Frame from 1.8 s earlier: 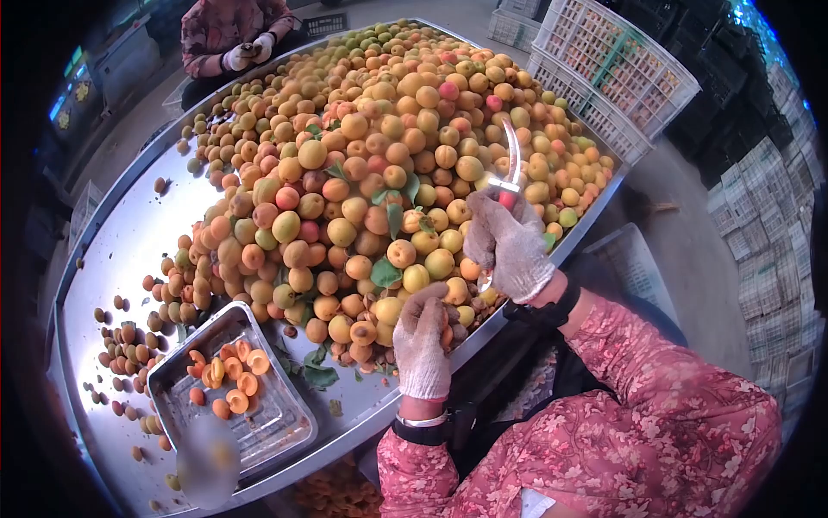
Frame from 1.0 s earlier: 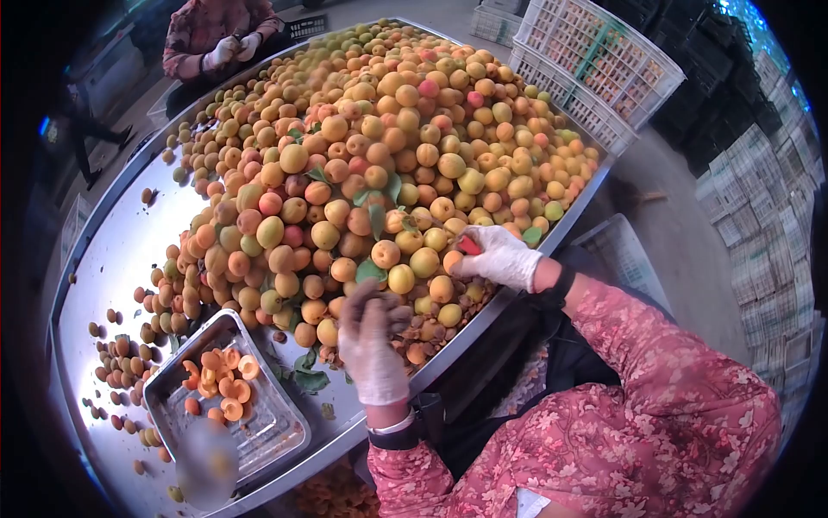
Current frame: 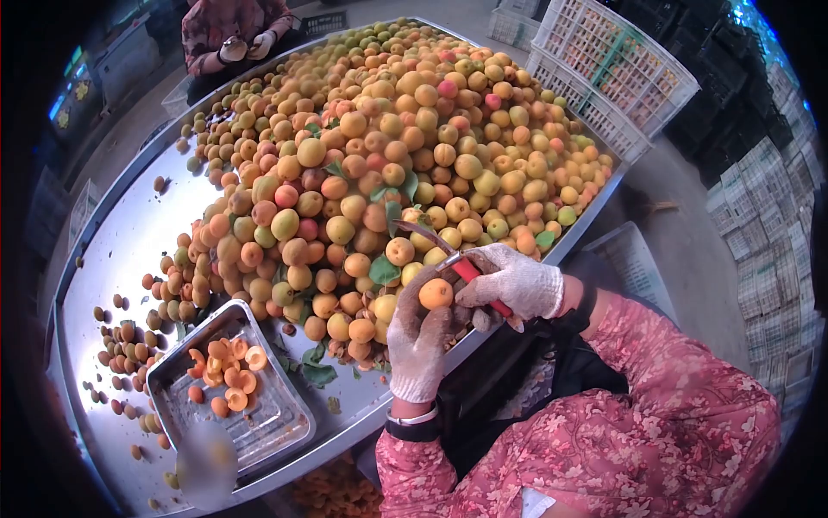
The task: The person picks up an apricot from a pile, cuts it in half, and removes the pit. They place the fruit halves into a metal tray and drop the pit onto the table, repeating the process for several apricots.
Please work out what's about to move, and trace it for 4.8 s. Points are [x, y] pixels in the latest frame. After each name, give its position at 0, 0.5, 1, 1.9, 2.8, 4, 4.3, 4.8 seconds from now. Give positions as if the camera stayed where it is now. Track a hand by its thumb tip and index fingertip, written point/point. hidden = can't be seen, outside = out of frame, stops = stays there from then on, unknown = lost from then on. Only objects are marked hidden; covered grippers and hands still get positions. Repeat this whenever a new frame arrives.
red-handled curved knife: [459, 263] [447, 265] [440, 273] [467, 246] [462, 263] [454, 288] [453, 290] [457, 295]
left hand: [444, 309]/[429, 273] [428, 304]/[417, 271] [436, 308]/[421, 276] [434, 308]/[423, 277] [441, 305]/[434, 282] [439, 318]/[432, 290] [441, 318]/[435, 292] [419, 305]/[415, 277]
right hand: [455, 292]/[447, 291] [445, 286]/[452, 288] [446, 290]/[461, 297] [462, 271]/[453, 273] [450, 273]/[449, 245] [452, 312]/[453, 304] [449, 312]/[450, 307] [452, 305]/[456, 315]

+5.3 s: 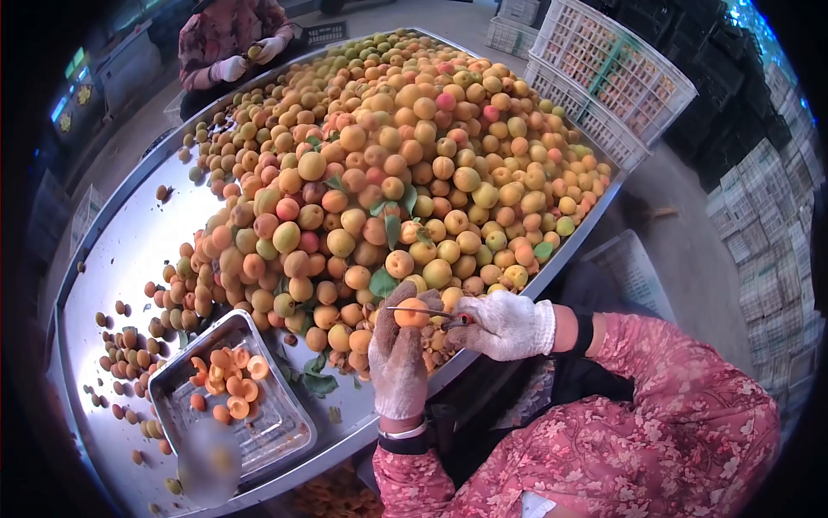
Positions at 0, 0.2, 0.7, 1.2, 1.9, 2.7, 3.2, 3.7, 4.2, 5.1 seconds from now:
red-handled curved knife: [449, 315] [449, 316] [438, 327] [429, 328] [430, 325] [420, 329] [427, 323] [430, 319] [435, 287] [395, 308]
orange apricot: [411, 313] [412, 315] [406, 320] [396, 315] [395, 314] [393, 312] [399, 314] [413, 314] [415, 305] [392, 318]
left hand: [416, 325]/[413, 292] [419, 328]/[417, 295] [410, 316]/[397, 291] [368, 325]/[386, 292] [366, 322]/[403, 293] [374, 321]/[398, 299] [396, 318]/[398, 295] [420, 327]/[409, 293] [416, 327]/[404, 293] [366, 320]/[391, 288]
right hand: [452, 338]/[466, 325] [451, 343]/[453, 326] [442, 344]/[452, 328] [430, 348]/[442, 328] [425, 345]/[439, 327] [419, 349]/[421, 335] [430, 345]/[440, 324] [439, 339]/[419, 287] [432, 310]/[421, 299] [402, 333]/[397, 293]

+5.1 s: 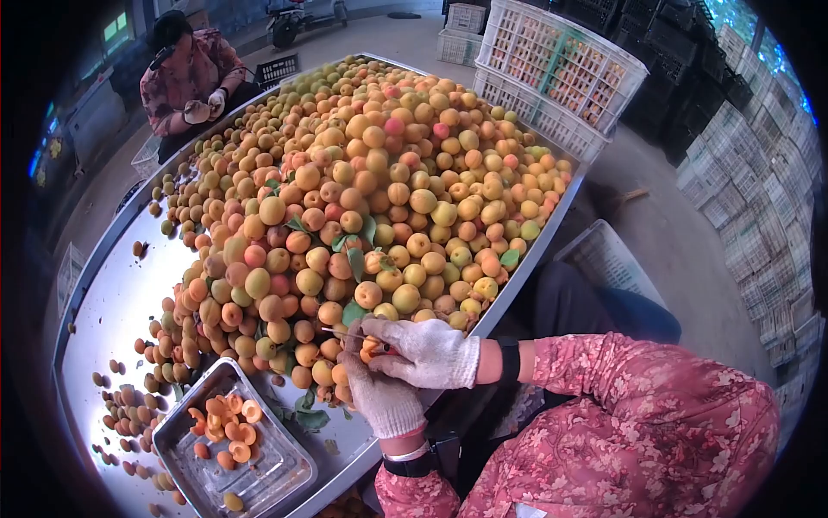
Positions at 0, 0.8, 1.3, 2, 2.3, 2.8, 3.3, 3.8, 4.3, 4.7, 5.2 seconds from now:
red-handled curved knife: [366, 339] [461, 267] [506, 230] [450, 287] [411, 335] [405, 327] [400, 336] [395, 345] [399, 349] [400, 366] [400, 366]
orange apricot: [371, 347] [250, 412] [271, 447] stops
reddish-orange apricot: hidden hidden [494, 265] [434, 294] [385, 337] [379, 355] [385, 360] [382, 363] [354, 366] [353, 369] [360, 362]
left hand: [340, 354]/[361, 321] [313, 360]/[320, 343] [326, 355]/[340, 332] [406, 333]/[403, 316] [380, 339]/[384, 316] [356, 356]/[371, 327] [368, 359]/[381, 335] [370, 363]/[391, 346] [322, 376]/[345, 344] [328, 378]/[346, 341] [340, 364]/[358, 335]
right hand: [376, 362]/[366, 325] [255, 422]/[233, 384] [499, 247]/[495, 224] [442, 315]/[436, 276] [407, 354]/[390, 318] [401, 345]/[384, 326] [400, 353]/[381, 323] [391, 364]/[376, 339] [394, 370]/[379, 342] [397, 388]/[399, 370] [397, 387]/[387, 362]

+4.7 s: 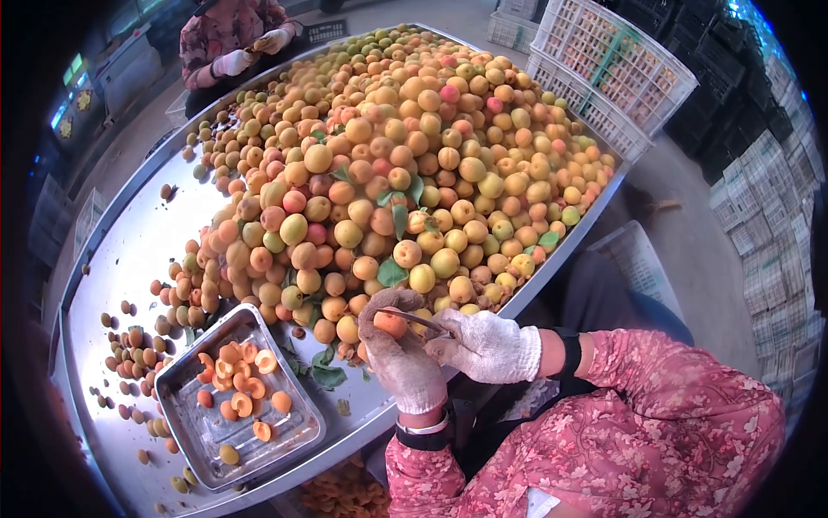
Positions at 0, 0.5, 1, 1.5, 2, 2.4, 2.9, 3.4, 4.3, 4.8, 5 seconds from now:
red-handled curved knife: [437, 328] [436, 328] [418, 324] [418, 320] [418, 311] [421, 314] [423, 320] [434, 311] [435, 314] [447, 301] [452, 302]
reddish-orange apricot: [391, 324] [399, 317] [396, 312] [395, 311] [394, 305] [392, 306] [391, 312] [402, 306] [418, 309] [431, 300] [432, 301]
left hand: [362, 331]/[384, 295] [376, 317]/[397, 290] [372, 313]/[387, 288] [369, 313]/[388, 288] [384, 307]/[381, 286] [370, 310]/[395, 286] [363, 308]/[393, 289] [380, 307]/[402, 286] [420, 305]/[417, 285] [436, 301]/[427, 276] [441, 304]/[428, 278]
right hand: [432, 350]/[434, 333] [431, 349]/[423, 323] [418, 344]/[422, 326] [416, 339]/[426, 319] [419, 337]/[410, 303] [421, 335]/[413, 303] [416, 339]/[413, 319] [433, 333]/[436, 318] [440, 337]/[446, 336] [448, 319]/[443, 293] [452, 318]/[442, 278]

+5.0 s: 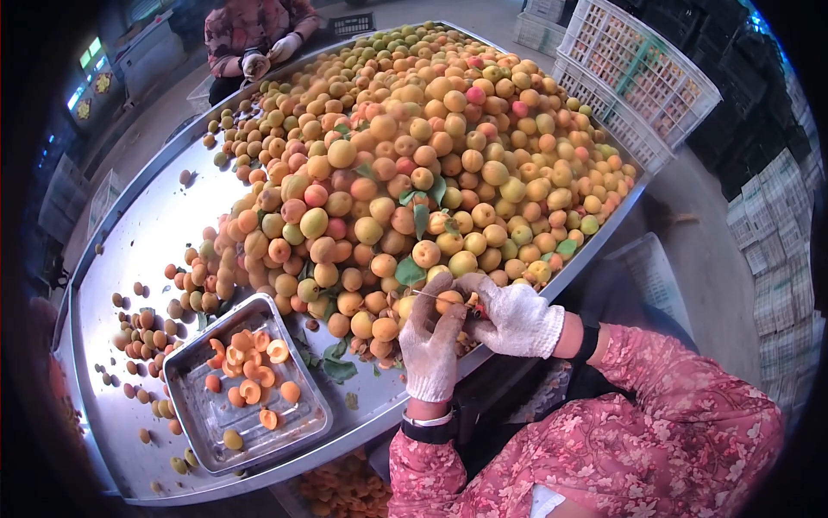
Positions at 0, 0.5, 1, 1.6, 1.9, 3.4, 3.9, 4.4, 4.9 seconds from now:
red-handled curved knife: [468, 306] [434, 306] [414, 311] [418, 314] [416, 321] [442, 293] [432, 297] [448, 288] [454, 252]
reddish-orange apricot: [449, 303] [442, 298] [426, 304] [424, 307] [423, 312] [413, 305] [419, 305] [429, 298] [436, 292]
left hand: [458, 307]/[446, 280] [439, 312]/[431, 288] [428, 318]/[414, 292] [429, 322]/[411, 291] [429, 330]/[416, 303] [419, 296]/[412, 285] [434, 303]/[421, 292] [432, 305]/[424, 284] [436, 300]/[427, 281]
right hand: [467, 321]/[460, 281] [458, 328]/[438, 292] [443, 335]/[423, 295] [445, 333]/[429, 300] [444, 339]/[401, 308] [454, 319]/[419, 277] [455, 328]/[422, 283] [448, 324]/[425, 285] [437, 269]/[439, 261]

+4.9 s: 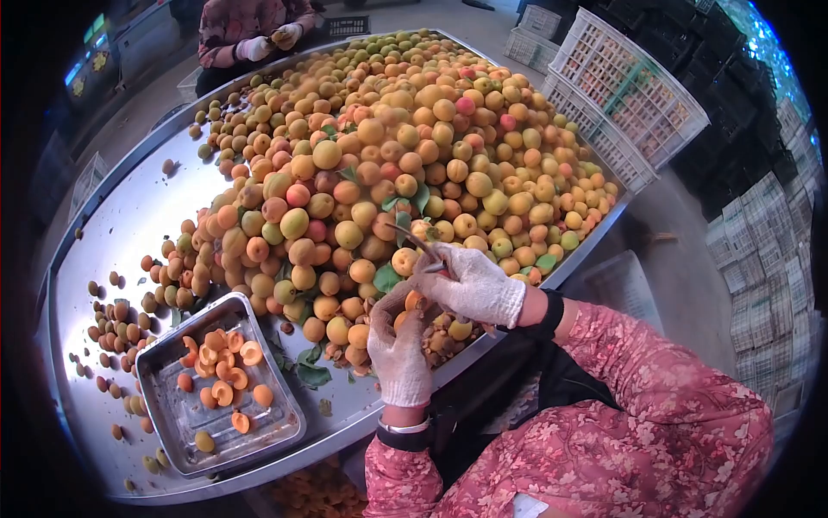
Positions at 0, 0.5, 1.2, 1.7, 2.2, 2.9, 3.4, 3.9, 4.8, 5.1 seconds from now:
red-handled curved knife: [436, 262] [443, 272] [457, 276] [449, 277] [400, 301] [343, 329] [366, 311] [436, 255] [426, 234] [426, 245]
reddish-orange apricot: [414, 300] [418, 294] [447, 304] [394, 304] [240, 400] stops
yellow-orange apricot: hidden hidden hidden hidden hidden hidden hidden [410, 276] [409, 258] [408, 265]
left hand: [416, 308]/[407, 289] [424, 314]/[404, 295] [446, 321]/[434, 296] [392, 307]/[384, 297] [246, 367]/[257, 339] [261, 357]/[266, 340] [271, 339]/[267, 331] [403, 275]/[399, 243] [421, 268]/[398, 243] [426, 272]/[399, 249]
right hand: [418, 278]/[420, 269] [420, 291]/[421, 286] [454, 306]/[442, 294] [429, 297]/[422, 288] [401, 327]/[395, 298] [361, 342]/[352, 318] [361, 327]/[350, 297] [428, 287]/[401, 239] [430, 248]/[417, 246] [430, 260]/[415, 248]

